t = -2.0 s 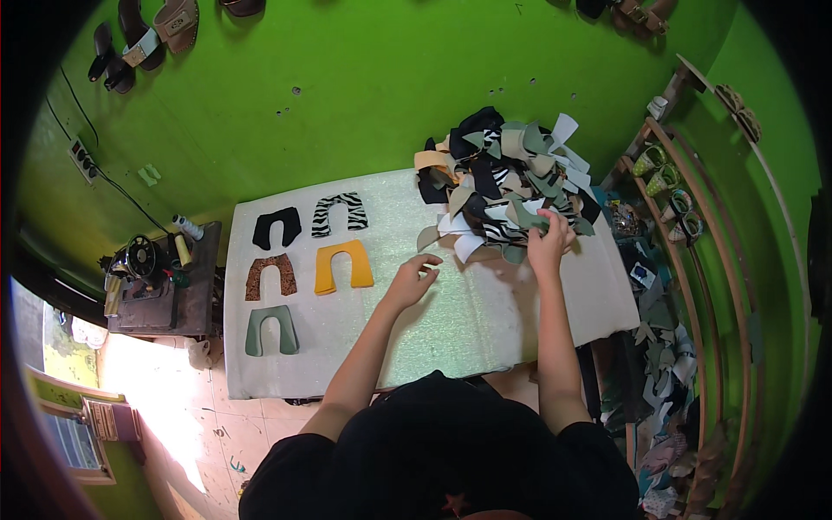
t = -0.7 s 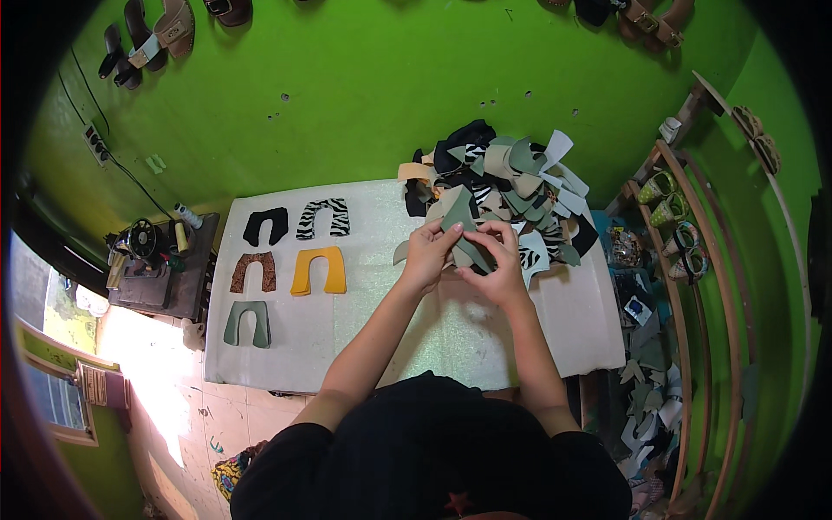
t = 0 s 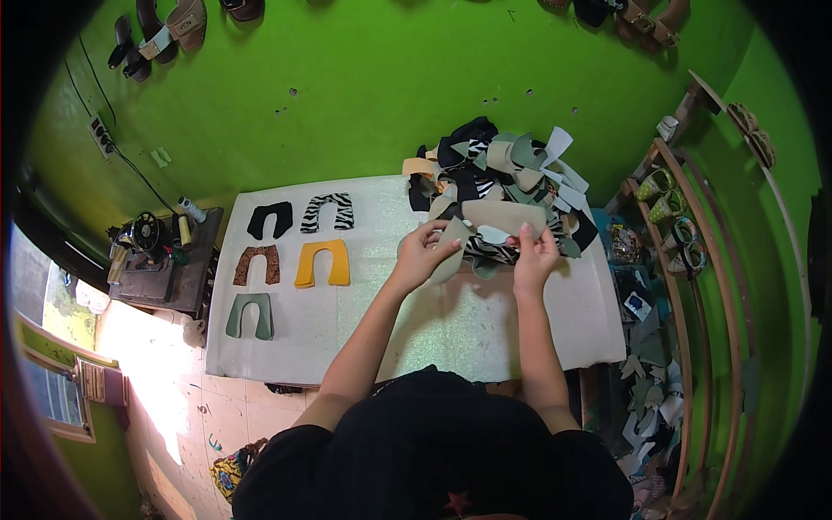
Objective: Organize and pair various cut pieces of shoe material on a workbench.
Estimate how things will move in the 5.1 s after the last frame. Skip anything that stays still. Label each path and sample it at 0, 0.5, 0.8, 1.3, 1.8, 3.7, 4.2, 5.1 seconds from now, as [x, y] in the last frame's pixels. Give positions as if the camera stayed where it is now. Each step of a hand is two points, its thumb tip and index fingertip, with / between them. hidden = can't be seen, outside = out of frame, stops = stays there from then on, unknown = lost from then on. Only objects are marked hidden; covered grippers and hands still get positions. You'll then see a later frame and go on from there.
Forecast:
green U-shaped shoe pieces: [454, 239] [453, 235] [453, 230] [479, 205] [496, 189] [437, 214] [434, 234] [364, 276]
left hand: [455, 236]/[452, 225] [445, 229]/[461, 243] [451, 233]/[457, 235] [484, 196]/[484, 190] [498, 196]/[495, 193] [412, 198]/[402, 182] [432, 244]/[441, 227] [368, 272]/[378, 261]
right hand: [523, 224]/[520, 218] [454, 261]/[451, 256] [516, 206]/[521, 197] [519, 201]/[531, 202] [513, 201]/[512, 194] [533, 132]/[524, 122] [457, 182]/[458, 180] [395, 260]/[388, 240]

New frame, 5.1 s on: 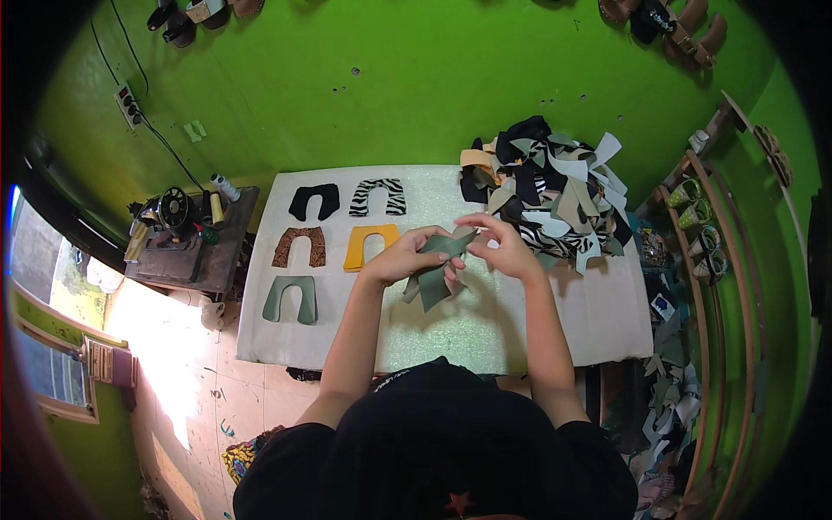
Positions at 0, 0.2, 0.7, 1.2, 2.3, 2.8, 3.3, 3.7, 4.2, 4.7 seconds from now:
green U-shaped shoe pieces: [439, 260] [434, 250] [412, 274] [397, 287] [363, 282] [370, 277] [367, 275] [358, 283] [351, 271] [359, 289]
left hand: [446, 256]/[455, 245] [422, 234]/[435, 237] [389, 241]/[401, 227] [378, 260]/[403, 261] [324, 259]/[372, 261] [357, 288]/[375, 276] [353, 272]/[365, 280] [350, 274]/[358, 283] [331, 274]/[325, 271] [341, 281]/[335, 282]
right hand: [471, 246]/[465, 226] [460, 244]/[465, 241] [430, 275]/[425, 267] [407, 263]/[415, 268] [380, 252]/[384, 244] [398, 248]/[400, 243] [391, 274]/[393, 263] [380, 284]/[371, 273] [377, 276]/[377, 272] [381, 277]/[372, 271]

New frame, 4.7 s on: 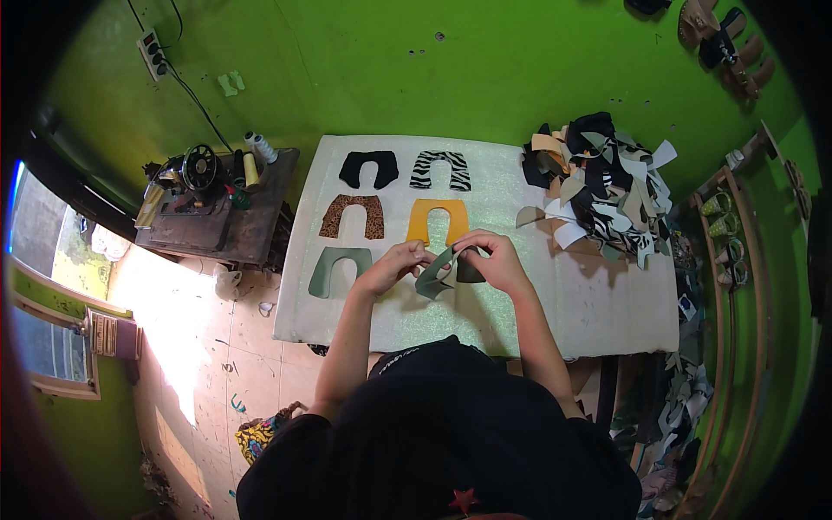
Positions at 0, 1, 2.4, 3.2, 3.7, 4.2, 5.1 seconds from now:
green U-shaped shoe pieces: [442, 268] [445, 271] [419, 257] [368, 271] [338, 261] stops
left hand: [424, 258]/[415, 258] [443, 272]/[441, 262] [408, 258]/[412, 259] [355, 287]/[360, 281] [325, 280]/[322, 269] [331, 278]/[320, 261] [343, 276]/[333, 255]
right hand: [466, 255]/[458, 249] [474, 254]/[475, 250] [451, 244]/[450, 245] [396, 253]/[401, 256] [370, 276]/[379, 266] [372, 287]/[380, 279] [374, 276]/[371, 250]

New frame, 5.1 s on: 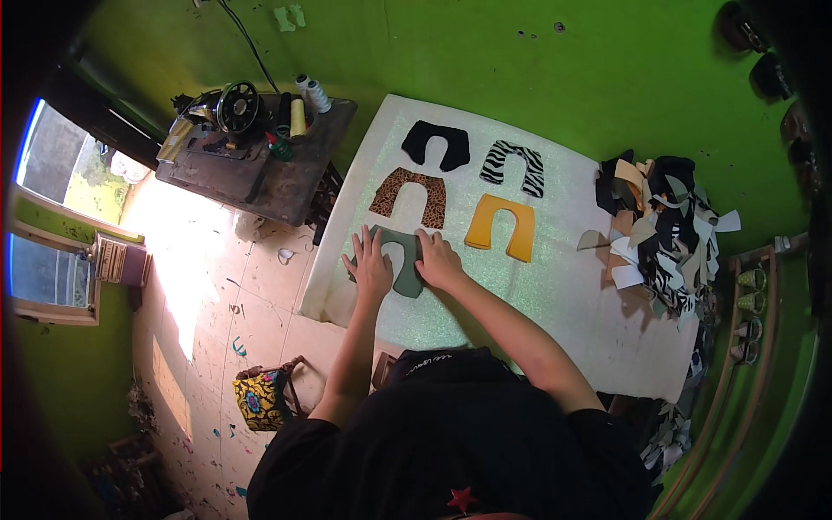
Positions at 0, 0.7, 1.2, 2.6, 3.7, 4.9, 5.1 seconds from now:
green U-shaped shoe pieces: [398, 250] [382, 248] [395, 251] [372, 243] stops
leopard-print shoe pieces: [410, 188] [410, 188] [410, 188] [418, 189] [393, 185] stops
black U-shaped shoe pieces: [437, 138] [437, 138] [437, 138] [437, 138] [436, 140] [419, 135] [419, 135]
zebra-print shoe pieces: [515, 160] [515, 160] [515, 160] [515, 160] [515, 160] [501, 157] [493, 154]
left hand: [385, 258]/[378, 232] [432, 266]/[416, 238] [374, 258]/[362, 243] [399, 199]/[386, 177] [422, 160]/[409, 136] [484, 184]/[472, 158] [474, 182]/[462, 155]
right hand: [420, 265]/[422, 236] [472, 281]/[473, 270] [427, 267]/[441, 254] [435, 204]/[452, 194] [450, 159]/[467, 153] [507, 186]/[530, 181] [498, 183]/[522, 176]

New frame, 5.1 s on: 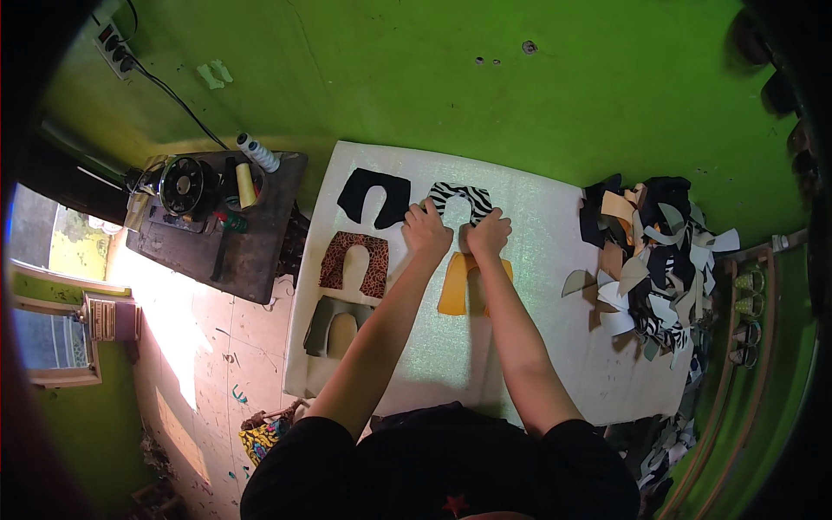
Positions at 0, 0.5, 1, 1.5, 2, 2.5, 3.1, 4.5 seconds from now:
yellow U-shaped shoe pieces: [468, 270] [468, 270] [472, 269] [436, 263] [438, 266] [439, 277] [448, 279] [448, 279]
left hand: [443, 231]/[427, 203] [451, 255]/[429, 230] [458, 289]/[436, 251] [416, 277]/[401, 244] [422, 283]/[405, 252] [456, 296]/[441, 265] [599, 323]/[601, 305] [673, 304]/[684, 296]
right hand: [469, 227]/[496, 215] [479, 245]/[507, 231] [480, 290]/[504, 279] [449, 283]/[470, 271] [447, 288]/[472, 274] [500, 316]/[511, 301] [621, 332]/[631, 321] [727, 301]/[726, 295]

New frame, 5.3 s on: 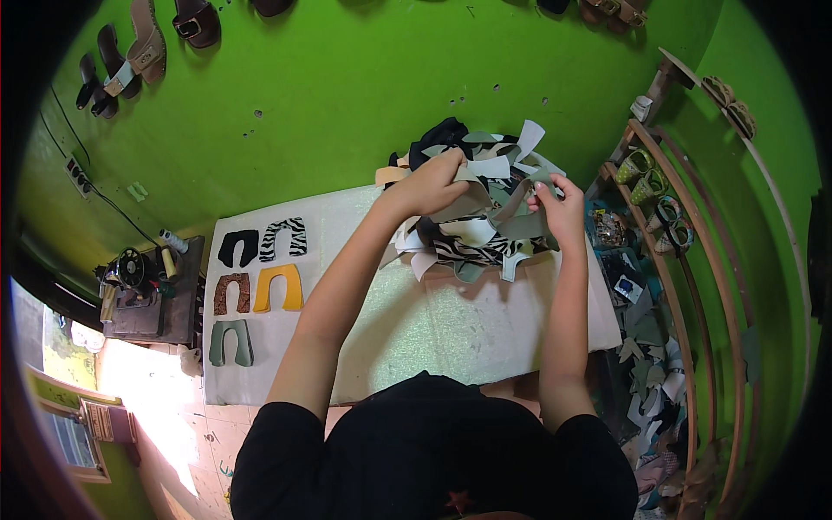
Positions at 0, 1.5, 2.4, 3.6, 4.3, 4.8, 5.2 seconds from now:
green U-shaped shoe pieces: [526, 186] [429, 262] [424, 265] [415, 268] [419, 268] [408, 275] [358, 286]
left hand: [466, 185]/[462, 166] [417, 262]/[415, 240] [405, 256]/[415, 251] [392, 266]/[391, 258] [390, 266]/[389, 260] [379, 269]/[378, 265] [335, 276]/[334, 269]
right hand: [537, 184]/[534, 180] [433, 267]/[435, 243] [444, 260]/[445, 252] [446, 265]/[448, 263] [449, 261]/[452, 258] [434, 268]/[437, 262] [384, 295]/[386, 267]

